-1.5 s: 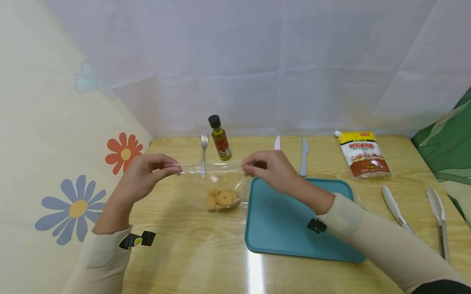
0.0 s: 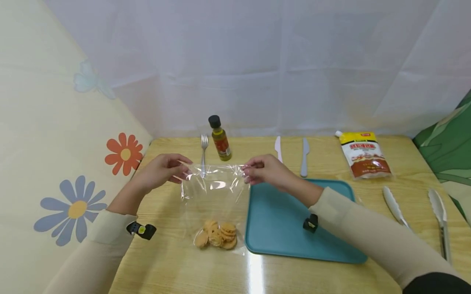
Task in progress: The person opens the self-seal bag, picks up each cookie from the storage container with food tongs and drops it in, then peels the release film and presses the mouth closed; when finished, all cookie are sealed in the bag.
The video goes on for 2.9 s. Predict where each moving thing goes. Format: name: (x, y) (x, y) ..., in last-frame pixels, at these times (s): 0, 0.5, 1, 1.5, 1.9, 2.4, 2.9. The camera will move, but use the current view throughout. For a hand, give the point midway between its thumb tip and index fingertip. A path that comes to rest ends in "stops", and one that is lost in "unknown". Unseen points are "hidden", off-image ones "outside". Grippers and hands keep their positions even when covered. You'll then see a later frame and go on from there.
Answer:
left hand: (175, 166) (193, 177) (208, 190) (212, 192) stops
right hand: (228, 170) (225, 178) (215, 195) (218, 196) unknown

